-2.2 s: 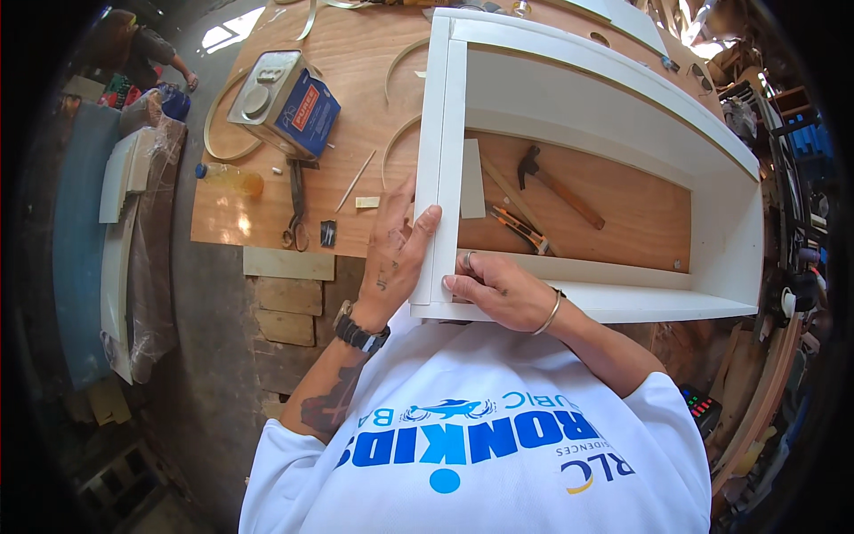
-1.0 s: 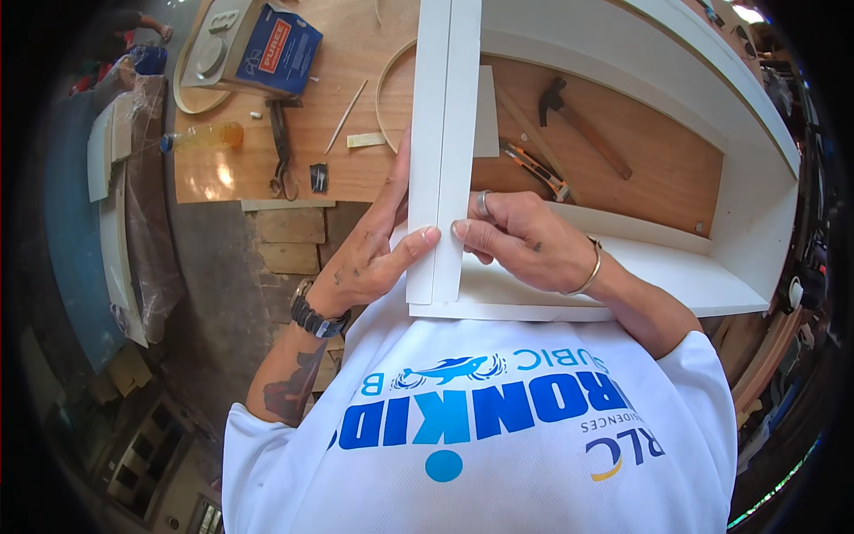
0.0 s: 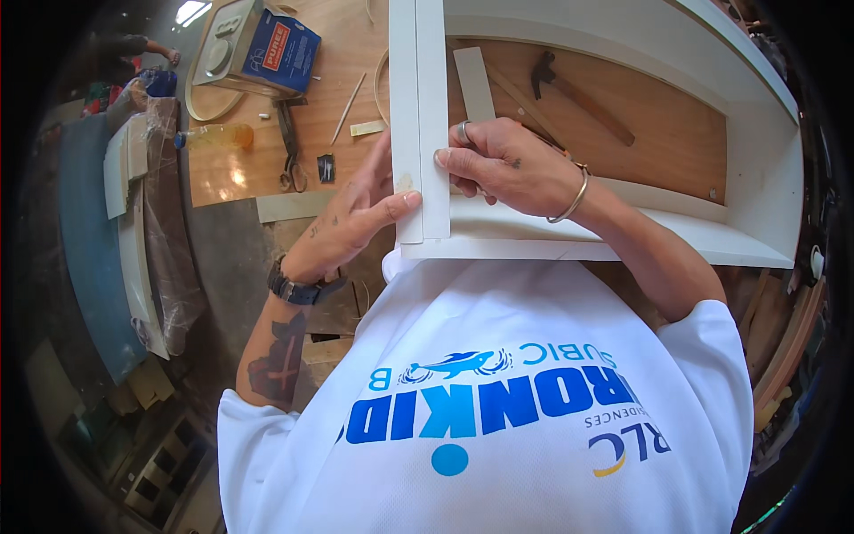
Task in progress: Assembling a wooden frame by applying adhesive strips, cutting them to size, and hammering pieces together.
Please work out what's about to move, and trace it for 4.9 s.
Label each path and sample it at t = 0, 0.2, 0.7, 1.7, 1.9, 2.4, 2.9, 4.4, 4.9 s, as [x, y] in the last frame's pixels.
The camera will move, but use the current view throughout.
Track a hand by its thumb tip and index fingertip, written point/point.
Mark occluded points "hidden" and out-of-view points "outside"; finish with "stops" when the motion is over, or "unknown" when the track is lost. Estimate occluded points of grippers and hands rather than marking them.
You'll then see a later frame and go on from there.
left hand: [416, 201]/[410, 128] [418, 203]/[408, 137] [413, 200]/[398, 135] [431, 165]/[397, 116] [413, 47]/[393, 19] outside outside [420, 4]/[405, 27] [424, 225]/[406, 244]
right hand: [440, 161]/[463, 183] [439, 163]/[461, 185] [431, 159]/[456, 184] [445, 164]/[463, 190] [463, 96]/[473, 122] outside outside outside [501, 100]/[497, 101]

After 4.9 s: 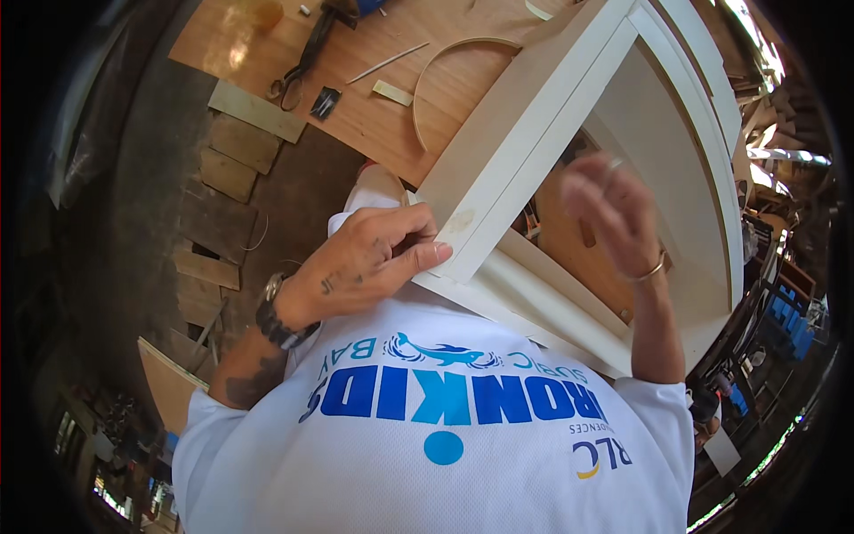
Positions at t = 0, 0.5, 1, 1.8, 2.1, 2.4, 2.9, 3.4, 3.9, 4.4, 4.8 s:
orange and black utility knife: [531, 222] [531, 222] [531, 222] [531, 222] [531, 222] [531, 222] [562, 230] [588, 238] [567, 324] [556, 306] [520, 236]
left hand: [447, 251]/[413, 255] [445, 253]/[417, 257] [437, 265]/[414, 258] [435, 259]/[416, 222] [445, 238]/[429, 196] [457, 232]/[444, 191] [428, 269]/[426, 210] [456, 265]/[463, 212] [452, 278]/[460, 233] [465, 246]/[453, 217] [472, 251]/[457, 228]
right hand: [575, 187]/[567, 182] [466, 278]/[466, 277] [462, 271]/[468, 278] [451, 271]/[462, 280] [446, 265]/[459, 276] [480, 267]/[489, 275] [462, 193]/[470, 187] [569, 195]/[574, 181] [563, 294]/[542, 283] [547, 266]/[537, 258] [514, 245]/[506, 248]

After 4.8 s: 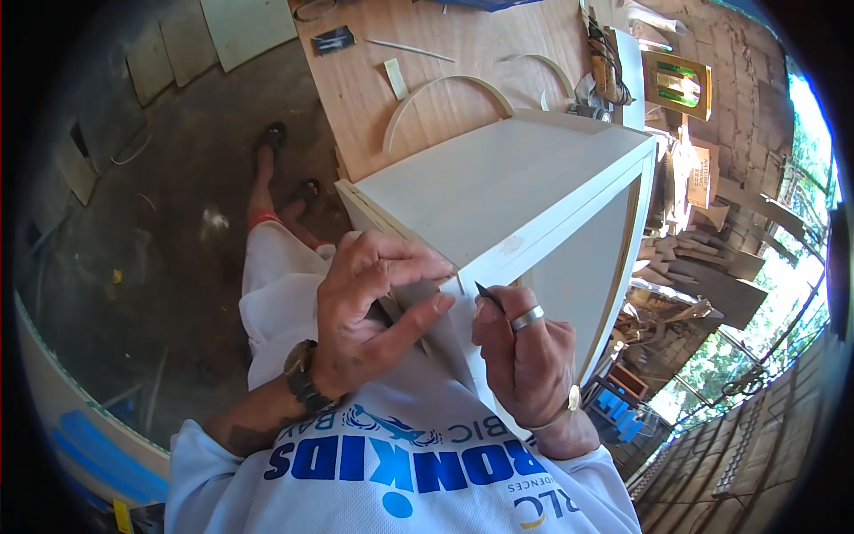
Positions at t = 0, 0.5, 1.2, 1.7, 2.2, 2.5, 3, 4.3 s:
orange and black utility knife: [491, 299] [488, 319] [480, 320] [492, 310] [488, 292] [475, 293] [476, 309] [465, 309]
left hand: [447, 300]/[450, 271] [452, 309]/[463, 295] [450, 308]/[456, 296] [442, 309]/[450, 286] [443, 291]/[451, 264] [447, 291]/[439, 275] [454, 299]/[442, 282] [450, 299]/[444, 282]
right hand: [489, 307]/[483, 308] [485, 325]/[484, 325] [478, 325]/[479, 323] [485, 325]/[487, 325] [488, 303]/[495, 318] [470, 310]/[482, 307] [477, 314]/[482, 319] [466, 317]/[471, 320]

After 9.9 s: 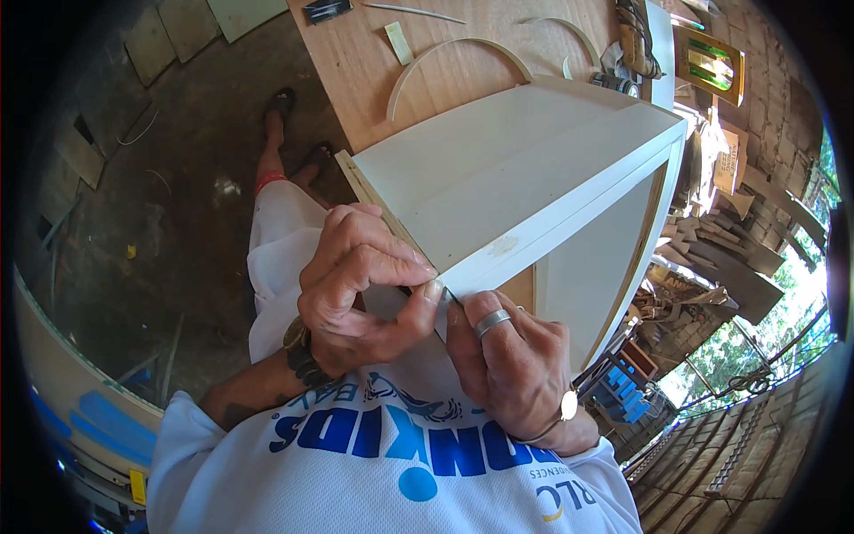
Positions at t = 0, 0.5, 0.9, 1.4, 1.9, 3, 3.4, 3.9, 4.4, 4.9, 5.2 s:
orange and black utility knife: hidden [455, 303] [455, 302] [455, 305] [547, 333] [516, 308] [517, 312] [519, 309] [544, 298] [566, 349] [556, 361]

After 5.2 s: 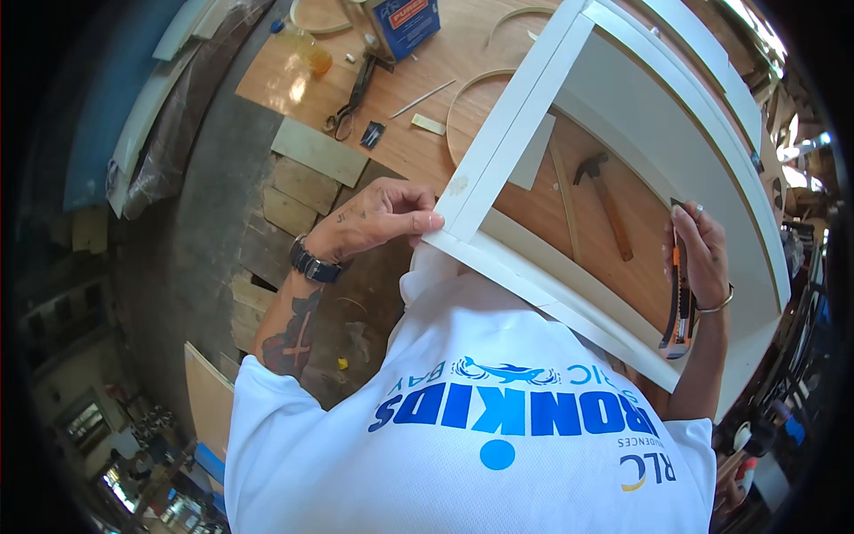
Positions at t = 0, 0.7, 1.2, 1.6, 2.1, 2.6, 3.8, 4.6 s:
orange and black utility knife: [679, 283] [654, 362] [623, 382] [611, 382] [685, 286] [594, 232] [564, 236] [633, 190]
left hand: [439, 225]/[423, 226] [503, 247]/[526, 148] [536, 238]/[537, 149] [569, 163]/[566, 96] [610, 61]/[584, 12] [596, 57]/[564, 3] [598, 43]/[581, 11] [593, 51]/[565, 17]
right hand: [676, 211]/[672, 230] [691, 284]/[680, 298] [671, 307]/[659, 318] [664, 315]/[650, 325] [712, 207]/[705, 225] [576, 171]/[569, 180] [579, 175]/[573, 167] [608, 29]/[595, 60]

